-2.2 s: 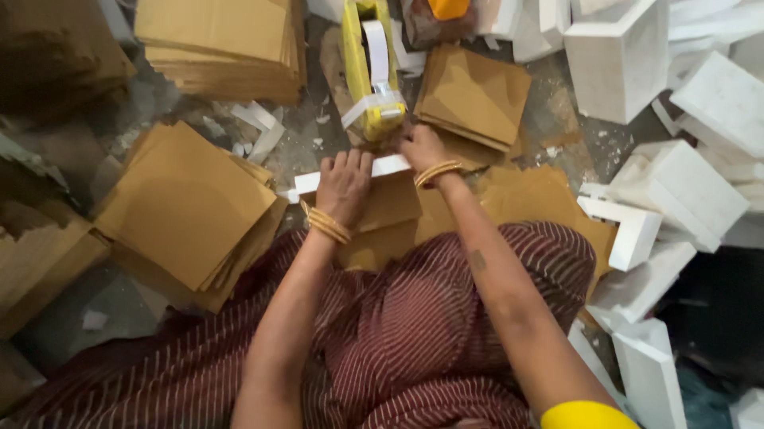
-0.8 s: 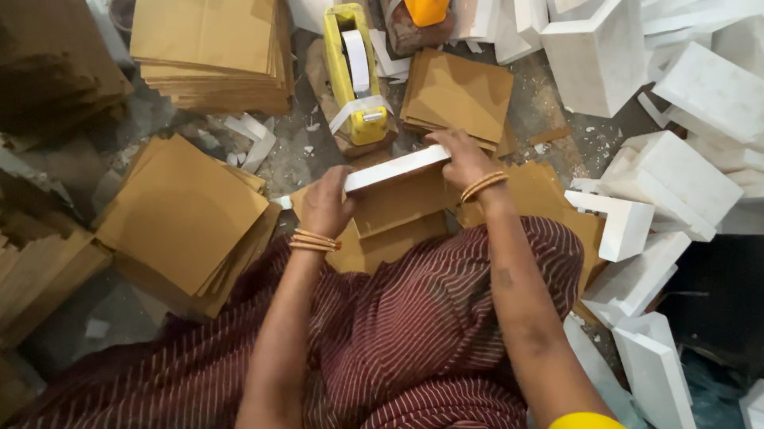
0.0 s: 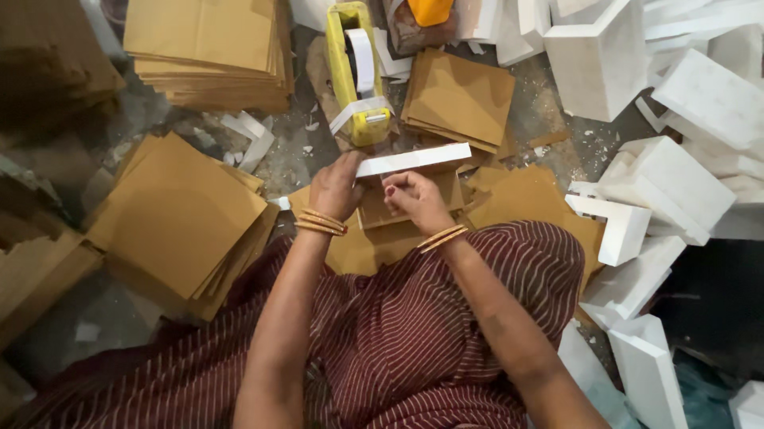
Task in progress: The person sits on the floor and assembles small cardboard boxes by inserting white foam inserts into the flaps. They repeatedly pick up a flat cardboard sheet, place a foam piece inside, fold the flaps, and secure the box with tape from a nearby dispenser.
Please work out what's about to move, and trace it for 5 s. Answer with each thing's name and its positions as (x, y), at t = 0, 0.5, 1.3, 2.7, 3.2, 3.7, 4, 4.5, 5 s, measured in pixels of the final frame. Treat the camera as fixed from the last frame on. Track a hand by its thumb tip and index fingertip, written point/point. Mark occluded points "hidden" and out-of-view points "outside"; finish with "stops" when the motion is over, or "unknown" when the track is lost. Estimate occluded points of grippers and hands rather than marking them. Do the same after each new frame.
L-shaped foam piece covered with brown cardboard: (412, 181) (410, 174) (413, 173) (413, 183) (338, 187) (344, 194) stops
left hand: (361, 180)/(363, 159) (373, 173)/(368, 150) (373, 181)/(363, 150) (371, 200)/(344, 169) (338, 178)/(336, 150) (353, 180)/(352, 153) (350, 173)/(352, 160) (354, 179)/(356, 157) (352, 180)/(358, 159)
right hand: (390, 186)/(386, 181) (381, 184)/(378, 186) (373, 135)/(385, 143) (418, 193)/(418, 160) (398, 228)/(401, 210) (389, 107)/(386, 106) (389, 136)/(388, 138) (387, 186)/(385, 188) (410, 162)/(406, 147)

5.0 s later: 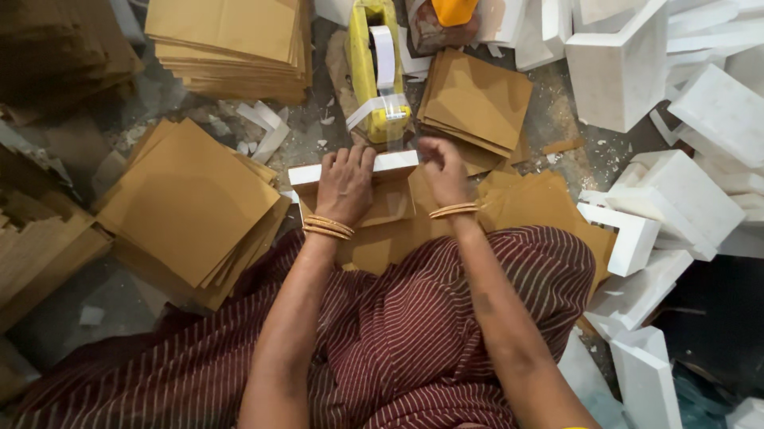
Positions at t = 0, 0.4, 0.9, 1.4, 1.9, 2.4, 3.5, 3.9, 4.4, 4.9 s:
L-shaped foam piece covered with brown cardboard: (356, 186) (355, 187) (359, 204) (363, 211) (407, 188) (423, 182) (424, 175) (428, 178) (426, 187) (425, 192)
left hand: (363, 176)/(370, 155) (364, 174)/(370, 153) (374, 201)/(379, 179) (381, 210)/(383, 186) (358, 194)/(356, 172) (370, 187)/(372, 161) (395, 174)/(378, 159) (387, 177)/(379, 158) (376, 187)/(371, 166) (369, 201)/(372, 173)
right hand: (421, 160)/(418, 145) (385, 134)/(382, 138) (396, 172)/(395, 164) (402, 190)/(401, 167) (456, 166)/(446, 139) (388, 98)/(390, 107) (390, 190)/(390, 190) (397, 142)/(403, 137) (387, 157)/(392, 153) (386, 158)/(401, 144)

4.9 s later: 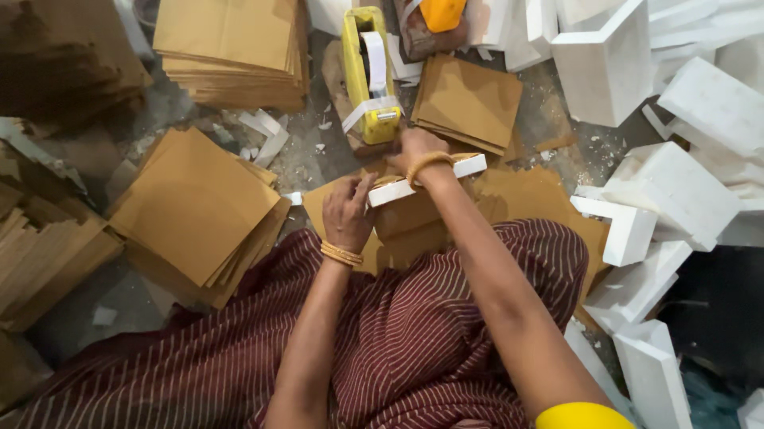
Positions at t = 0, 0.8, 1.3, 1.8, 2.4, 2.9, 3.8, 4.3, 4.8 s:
L-shaped foam piece covered with brown cardboard: (424, 194) (418, 193) (438, 150) (405, 144) hidden hidden hidden hidden hidden
bare white L-shaped foam piece: (603, 63) (603, 63) (603, 63) (603, 63) (603, 63) (604, 74) (404, 235) (407, 244) (383, 215)
left hand: (370, 203)/(372, 176) (394, 201)/(367, 155) (350, 196)/(337, 174) (369, 215)/(353, 194) (367, 224)/(350, 188) (371, 222)/(361, 181) (343, 203)/(347, 183) (392, 206)/(378, 198) (381, 203)/(375, 179)
right hand: (386, 163)/(400, 150) (419, 193)/(410, 163) (466, 169)/(477, 151) (449, 177)/(460, 162) (480, 128)/(495, 93) (625, 79)/(673, 33) (413, 268)/(404, 248) (403, 285)/(383, 248) (361, 275)/(358, 228)

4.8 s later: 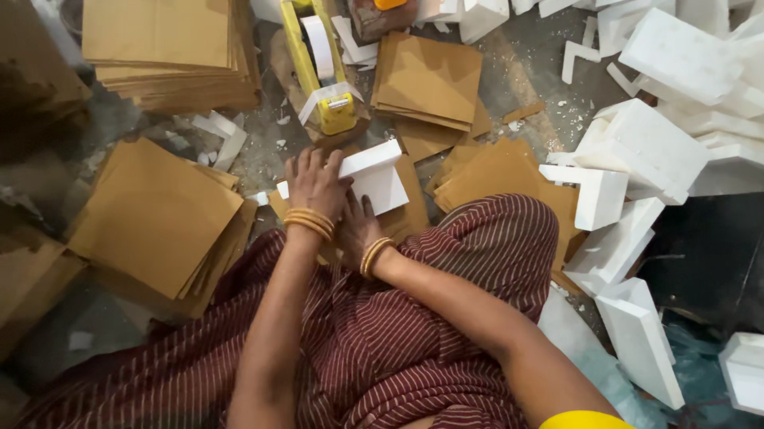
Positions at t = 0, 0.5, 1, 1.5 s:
bare white L-shaped foam piece: (352, 191) (348, 185) (348, 181) (350, 168)
right hand: (338, 253)/(330, 207) (378, 174)/(385, 124) (402, 151)/(399, 97) (440, 76)/(452, 26)

